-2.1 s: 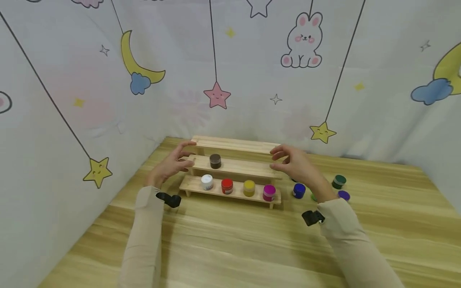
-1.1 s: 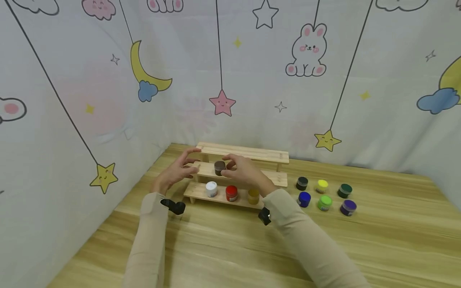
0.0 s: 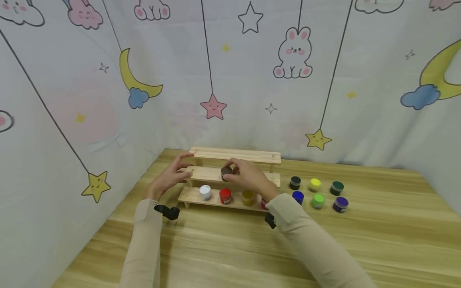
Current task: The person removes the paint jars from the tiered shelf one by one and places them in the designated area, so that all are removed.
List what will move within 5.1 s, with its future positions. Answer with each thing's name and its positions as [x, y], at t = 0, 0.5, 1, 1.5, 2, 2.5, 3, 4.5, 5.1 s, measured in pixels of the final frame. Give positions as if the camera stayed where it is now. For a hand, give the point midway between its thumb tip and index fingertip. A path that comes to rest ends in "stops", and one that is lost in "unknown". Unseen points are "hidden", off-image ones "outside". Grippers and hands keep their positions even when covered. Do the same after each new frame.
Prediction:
brown paint jar: [226, 173] [242, 174] [266, 172] [303, 171] [339, 183] [358, 199] [363, 205] stops
right hand: [220, 171] [236, 172] [260, 170] [295, 170] [331, 179] [350, 195] [356, 201] [296, 178] [268, 184]

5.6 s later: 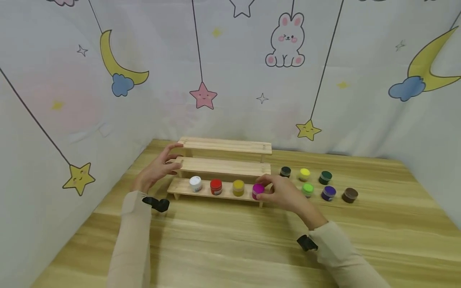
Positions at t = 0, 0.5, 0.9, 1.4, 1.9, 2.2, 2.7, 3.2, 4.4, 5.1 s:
magenta paint jar: [258, 191] [262, 191] [278, 189] [290, 197] [292, 201] [291, 201] [288, 202] stops
ochre yellow paint jar: [238, 188] [238, 188] [238, 188] [238, 188] [238, 188] [238, 188] [238, 188] [238, 188] [239, 187] [256, 184]
right hand: [252, 188] [255, 189] [271, 188] [282, 194] [284, 200] [284, 199] [282, 190] [262, 182] [232, 185] [249, 183]

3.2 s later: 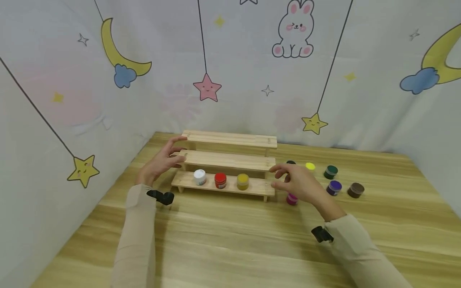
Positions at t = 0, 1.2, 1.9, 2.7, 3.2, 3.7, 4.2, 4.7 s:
ochre yellow paint jar: [243, 182] [243, 182] [260, 180] [296, 180] [313, 190] [315, 200] stops
right hand: [266, 177] [236, 180] [253, 178] [289, 179] [304, 188] [307, 198] [306, 196] [296, 181]

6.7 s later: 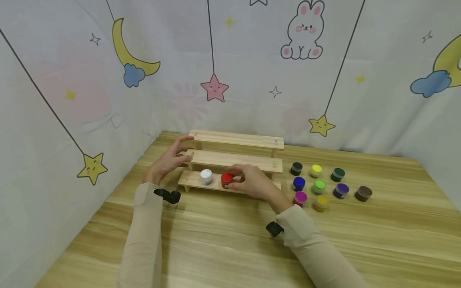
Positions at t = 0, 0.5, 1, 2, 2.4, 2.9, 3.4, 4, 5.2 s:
red paint jar: [227, 180] [226, 180] [240, 176] [299, 176] [327, 178] [346, 194] [347, 205] [347, 208] [345, 209]
right hand: [223, 177] [221, 180] [234, 177] [292, 175] [317, 178] [338, 192] [338, 203] [337, 203] [293, 166]

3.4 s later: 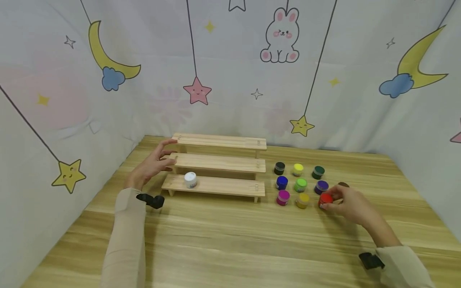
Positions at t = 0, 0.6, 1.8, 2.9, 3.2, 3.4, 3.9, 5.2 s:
white paint jar: [190, 179] [190, 179] [190, 179] [190, 179] [190, 179] [190, 179] [191, 180] [243, 162]
right hand: [318, 199] [317, 199] [274, 165] [206, 165] [194, 173] [189, 175] [185, 179] [236, 163]

